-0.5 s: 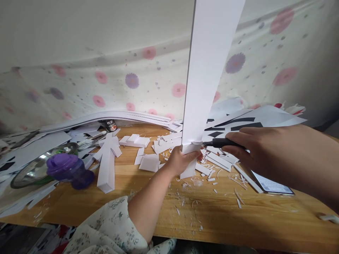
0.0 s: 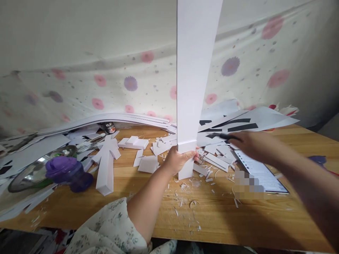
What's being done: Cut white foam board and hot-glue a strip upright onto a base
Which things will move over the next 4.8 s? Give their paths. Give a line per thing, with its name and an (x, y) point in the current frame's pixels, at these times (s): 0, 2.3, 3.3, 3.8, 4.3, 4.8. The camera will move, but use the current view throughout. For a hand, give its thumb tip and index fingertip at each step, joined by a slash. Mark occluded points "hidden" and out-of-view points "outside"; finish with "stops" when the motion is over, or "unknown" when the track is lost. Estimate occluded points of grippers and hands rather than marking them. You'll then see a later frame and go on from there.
black utility knife: (227, 137) hidden hidden hidden (207, 153) (207, 153)
long white foam board strip: (195, 67) hidden (219, 97) (201, 131) stops
stack of wide white foam board panels: (186, 164) (186, 185) (185, 180) (177, 158) (193, 166) (203, 186)
left hand: (200, 152)/(198, 149) (201, 187)/(211, 171) (195, 183)/(205, 176) (166, 140)/(173, 138) (180, 149)/(177, 146) (187, 166)/(181, 171)

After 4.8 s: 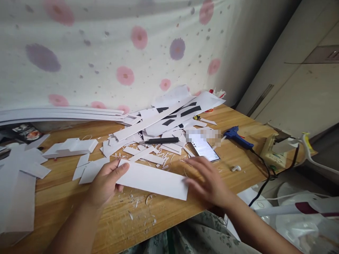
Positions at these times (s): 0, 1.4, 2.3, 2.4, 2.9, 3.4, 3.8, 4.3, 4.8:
stack of wide white foam board panels: (153, 180) (156, 179) (159, 185) (159, 186) (159, 193) (156, 194) (144, 169) (149, 173) (161, 197)
narrow white foam board strip: hidden hidden hidden hidden hidden hidden hidden (111, 173) (132, 157)
left hand: (133, 163)/(129, 170) (133, 161)/(139, 164) (137, 169)/(140, 171) (137, 171)/(141, 172) (134, 167)/(137, 178) (134, 187)/(137, 185) (117, 165)/(122, 160) (119, 188)/(118, 163) (117, 172)/(111, 156)
right hand: (190, 180)/(185, 161) (169, 196)/(167, 166) (176, 188)/(169, 169) (177, 190)/(170, 172) (177, 195)/(167, 176) (176, 195)/(167, 178) (160, 177)/(154, 160) (166, 176)/(162, 160) (183, 197)/(165, 179)

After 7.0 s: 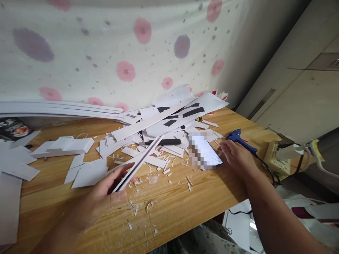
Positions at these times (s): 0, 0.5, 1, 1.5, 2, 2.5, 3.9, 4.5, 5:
stack of wide white foam board panels: hidden (139, 160) (146, 171) (153, 149) (146, 158) (154, 153) (154, 153) (151, 156) (150, 156)
narrow white foam board strip: hidden (137, 160) (146, 169) (154, 145) (147, 153) (154, 149) (154, 149) (152, 151) (151, 152)
right hand: (222, 146)/(219, 146) (228, 149)/(225, 148) (166, 163)/(168, 161) (170, 158)/(174, 156) (168, 164)/(171, 163) (169, 161)/(173, 159) stops

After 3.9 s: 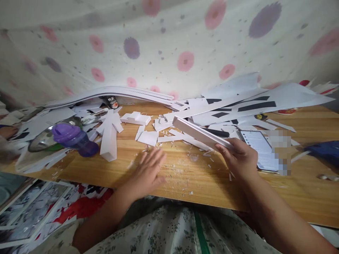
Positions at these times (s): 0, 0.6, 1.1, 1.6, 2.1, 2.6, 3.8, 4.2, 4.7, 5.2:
stack of wide white foam board panels: (201, 135) (199, 136) (198, 136) (199, 135) (195, 155) (197, 173) (199, 166) (198, 163) (198, 167) (202, 166)
narrow white foam board strip: (202, 131) (200, 133) (199, 133) (201, 132) (195, 153) (197, 170) (195, 149) (194, 147) (195, 159) (202, 162)
left hand: (167, 178)/(167, 154) (178, 199)/(182, 169) (175, 187)/(179, 171) (172, 178)/(178, 169) (148, 147)/(150, 143) (168, 142)/(171, 139) (180, 159)/(176, 160) (179, 156)/(177, 157) (179, 160)/(180, 155) (182, 164)/(180, 163)
right hand: (215, 145)/(219, 145) (215, 145)/(219, 147) (216, 145)/(218, 146) (216, 145)/(219, 147) (217, 158)/(216, 155) (222, 175)/(219, 173) (216, 170)/(221, 153) (226, 172)/(224, 166) (221, 171)/(221, 169) (221, 170)/(224, 170)

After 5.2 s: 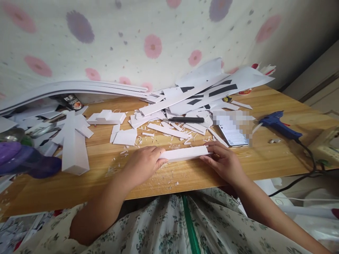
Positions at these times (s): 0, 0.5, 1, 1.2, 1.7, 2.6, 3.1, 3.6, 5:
left hand: (165, 159)/(163, 157) (168, 159)/(168, 154) (163, 164)/(164, 149) (152, 166)/(153, 152) (151, 164)/(151, 153) (149, 162)/(147, 153) (149, 162)/(151, 152) stops
right hand: (201, 155)/(204, 155) (204, 156)/(211, 153) (204, 154)/(201, 146) (203, 155)/(201, 145) (204, 154)/(201, 146) (205, 152)/(202, 141) (206, 153)/(202, 146) (205, 152)/(201, 144) (208, 150)/(206, 142)

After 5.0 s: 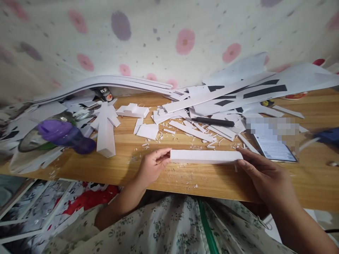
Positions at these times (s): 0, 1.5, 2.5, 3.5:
stack of wide white foam board panels: (204, 159) (210, 160) (203, 165) (203, 168)
narrow white foam board strip: (204, 154) (208, 154) (194, 136) (193, 135)
left hand: (171, 160)/(172, 150) (190, 158)/(194, 151) (191, 137)/(187, 147) (192, 135)/(194, 142)
right hand: (238, 159)/(236, 149) (236, 161)/(233, 147) (232, 170)/(230, 155) (326, 139)/(317, 135)

